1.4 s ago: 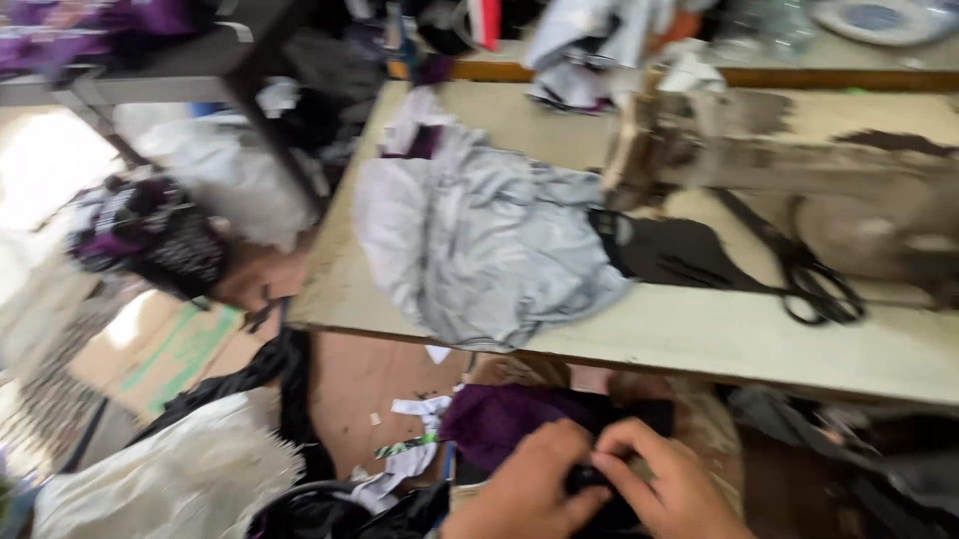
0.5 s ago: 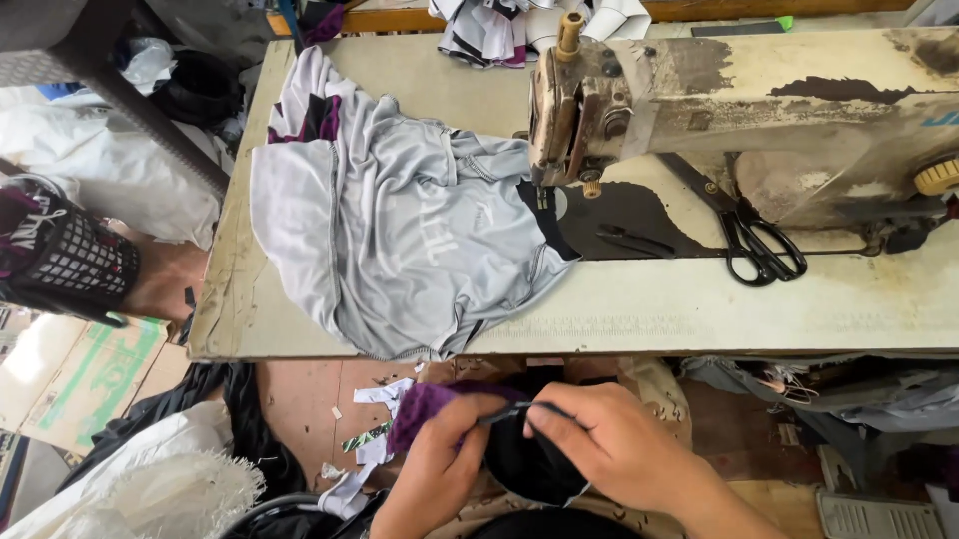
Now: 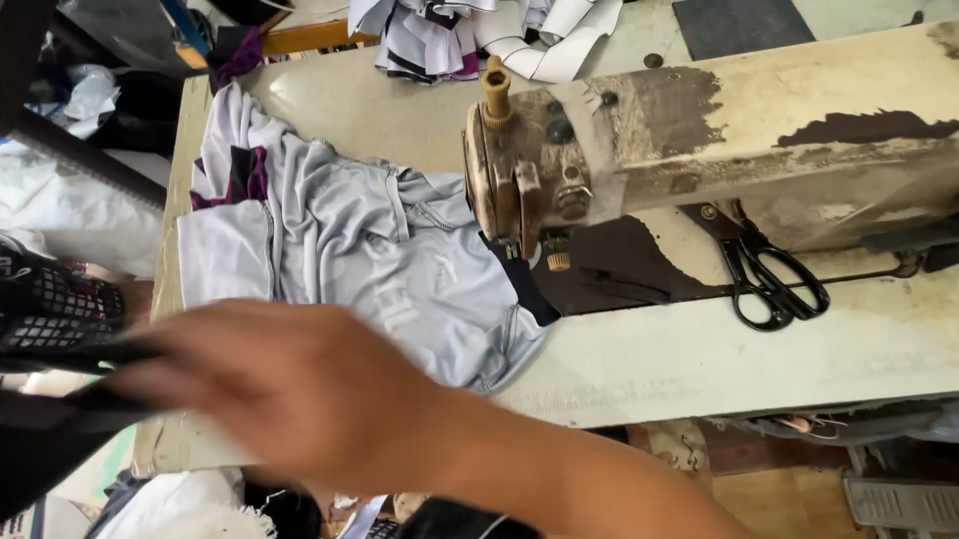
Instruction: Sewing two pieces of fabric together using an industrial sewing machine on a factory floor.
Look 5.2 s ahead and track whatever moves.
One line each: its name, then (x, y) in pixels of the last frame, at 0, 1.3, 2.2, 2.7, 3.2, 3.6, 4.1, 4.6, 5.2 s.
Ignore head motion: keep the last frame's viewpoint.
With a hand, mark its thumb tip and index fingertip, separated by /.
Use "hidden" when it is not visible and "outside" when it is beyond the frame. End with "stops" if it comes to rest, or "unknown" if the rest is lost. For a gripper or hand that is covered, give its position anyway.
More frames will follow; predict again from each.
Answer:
light gray jersey: (352, 255) (287, 315) (297, 302) (300, 300) (303, 298) (305, 294) (306, 293) (305, 292) (319, 307)
purple dotted and black fabric piece: (52, 427) (420, 203) (417, 190) (417, 181) (422, 176) (427, 174) (429, 168) (427, 164) (422, 186)
right hand: (176, 398)/(145, 374) (528, 332)/(513, 310) (526, 326)/(507, 307) (517, 315)/(498, 298) (530, 343)/(511, 304) (562, 339)/(538, 321) (528, 337)/(508, 314) (517, 319)/(499, 287) (516, 329)/(511, 306)

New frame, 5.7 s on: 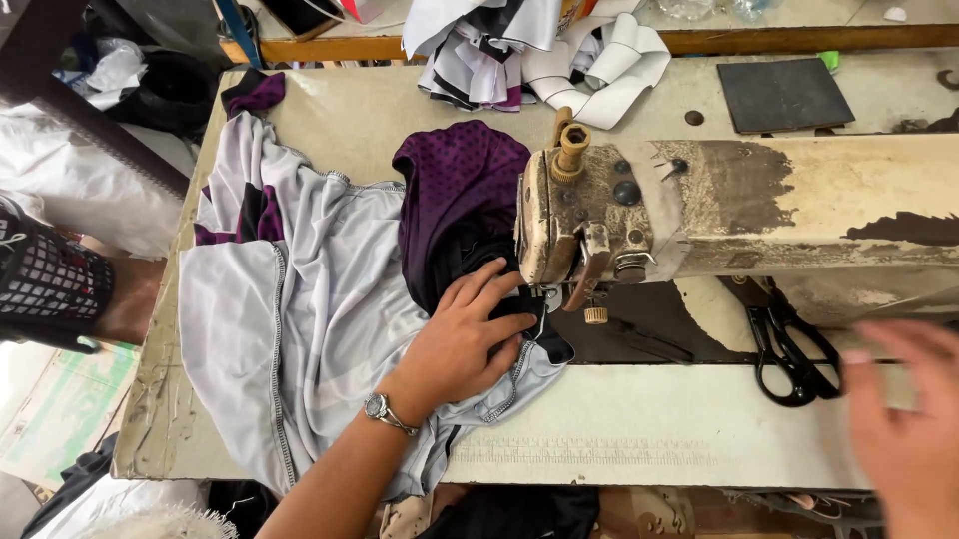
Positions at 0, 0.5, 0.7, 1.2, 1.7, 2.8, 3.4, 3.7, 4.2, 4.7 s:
light gray jersey: (337, 307) (333, 303) (331, 299) (332, 293) (334, 301) (319, 270) (322, 279) (312, 282) (337, 310) (335, 306)
purple dotted and black fabric piece: (462, 217) (463, 213) (463, 209) (466, 209) (465, 221) (462, 200) (464, 205) (477, 220) (478, 245) (469, 232)
left hand: (519, 336)/(535, 324) (521, 330)/(536, 318) (521, 329)/(537, 318) (516, 323)/(523, 319) (544, 351)/(544, 347) (525, 320)/(533, 311) (526, 335)/(510, 326) (472, 333)/(450, 313) (541, 406)/(520, 395) (522, 323)/(512, 312)
right hand: (855, 344)/(860, 326) (884, 367)/(901, 334) (878, 362)/(885, 329) (580, 344)/(554, 331) (562, 361)/(560, 356) (550, 345)/(542, 327) (547, 356)/(542, 352) (551, 358)/(548, 355) (555, 401)/(552, 395) (557, 398)/(556, 396)

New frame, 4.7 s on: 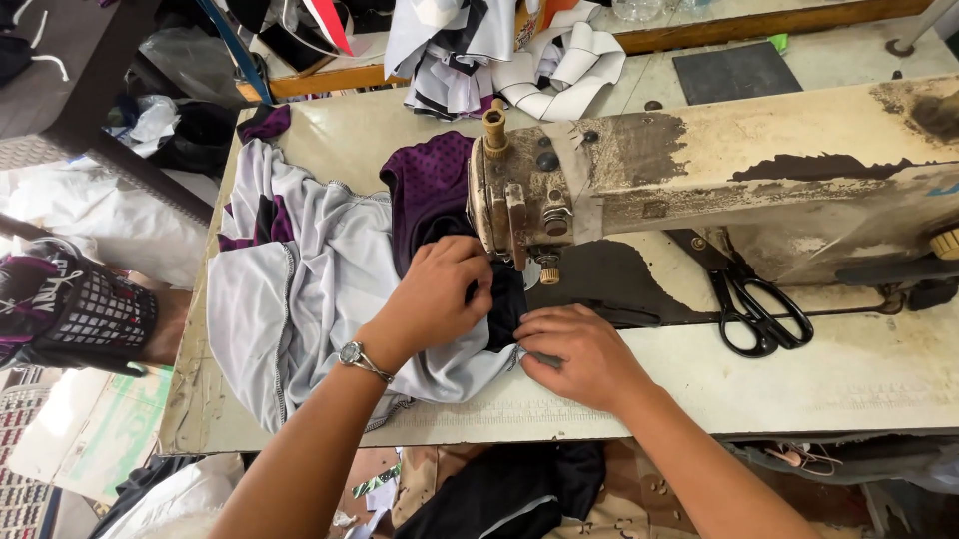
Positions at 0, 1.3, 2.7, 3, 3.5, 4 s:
light gray jersey: (327, 284) (322, 282) (319, 296) (321, 283) (316, 278) (303, 283)
purple dotted and black fabric piece: (437, 217) (441, 219) (441, 240) (437, 229) (435, 215) (433, 214)
left hand: (491, 295)/(483, 287) (477, 294)/(476, 283) (511, 336)/(517, 335) (501, 336)/(511, 329) (495, 315)/(507, 303) (499, 314)/(498, 312)
right hand: (522, 355)/(522, 354) (527, 363)/(527, 363) (530, 356)/(524, 351) (521, 358)/(514, 346) (516, 340)/(508, 326) (520, 333)/(510, 316)

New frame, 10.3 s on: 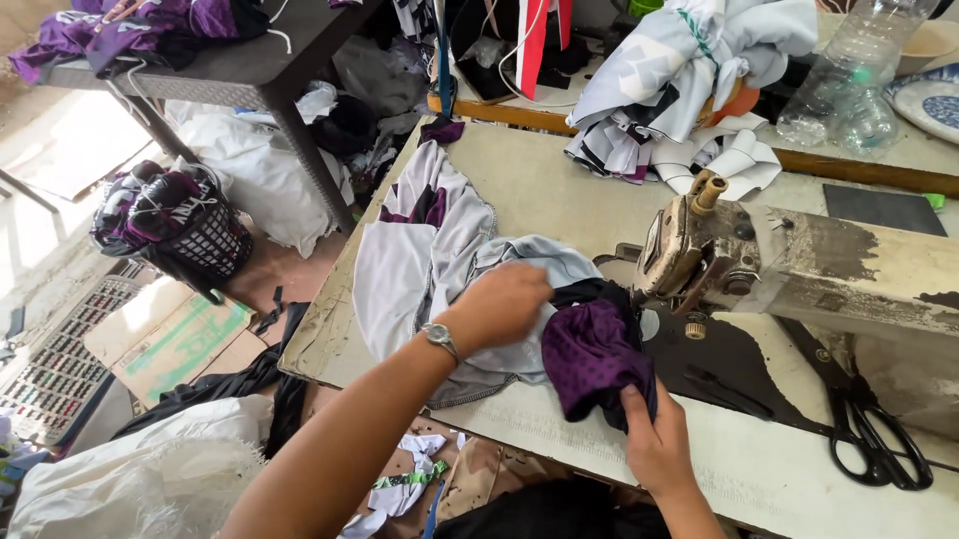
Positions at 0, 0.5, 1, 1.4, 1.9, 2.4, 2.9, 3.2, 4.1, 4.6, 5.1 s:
light gray jersey: (447, 269) (447, 275) (440, 277) (440, 264) (435, 254) (476, 259) (484, 261) stops
purple dotted and black fabric piece: (596, 352) (619, 349) (585, 334) (603, 299) (603, 304) (609, 325) (600, 324) (603, 322) (614, 330) (611, 333) (607, 333)
left hand: (526, 305)/(530, 311) (520, 296)/(524, 299) (543, 364)/(533, 380) (567, 369)/(563, 372) (545, 354)/(545, 361) (543, 360)/(549, 363) (559, 352)/(555, 355) (549, 348)/(548, 346) (560, 359)/(564, 351) (575, 373)/(569, 366) (573, 379)/(561, 372)
right hand: (628, 383)/(615, 363) (672, 380)/(654, 355) (595, 358)/(589, 334) (577, 342)/(559, 347) (568, 341)/(552, 318) (584, 365)/(583, 282) (572, 379)/(595, 289) (570, 377)/(588, 327) (573, 378)/(579, 361) (578, 382)/(583, 380) (596, 381)/(598, 362)

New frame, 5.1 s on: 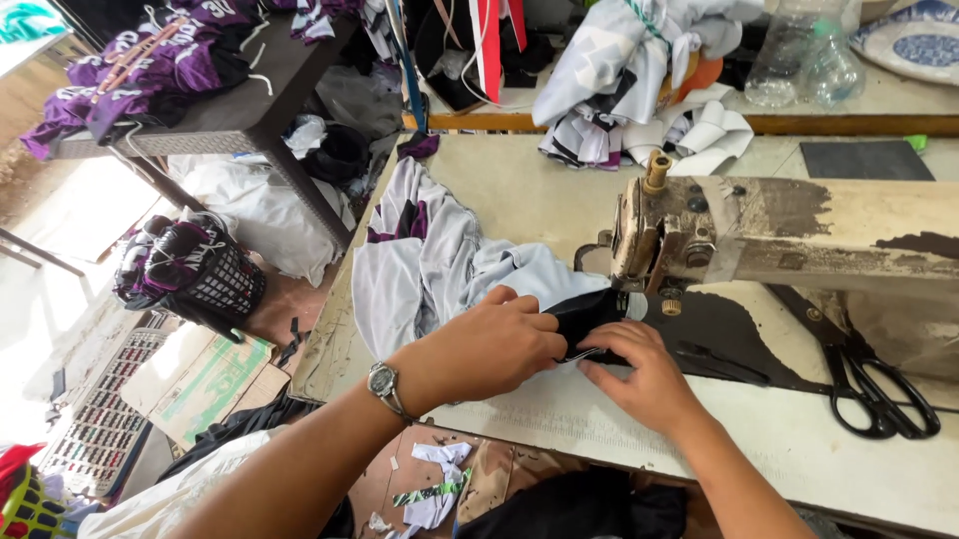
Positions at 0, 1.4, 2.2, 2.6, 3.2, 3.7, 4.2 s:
light gray jersey: (457, 269) (474, 288) (476, 294) (475, 292) (476, 272) stops
purple dotted and black fabric piece: (584, 317) (609, 325) (596, 339) (596, 336) (595, 305) (604, 321) (604, 316)
left hand: (553, 365)/(543, 360) (598, 374)/(592, 382) (586, 398)/(596, 393) (588, 399)/(598, 391) (594, 351)/(603, 350) (603, 386)/(603, 387) (604, 370)/(606, 373)
right hand: (583, 365)/(583, 347) (605, 415)/(602, 407) (610, 423)/(603, 415) (618, 425)/(611, 417) (622, 380)/(614, 372) stops

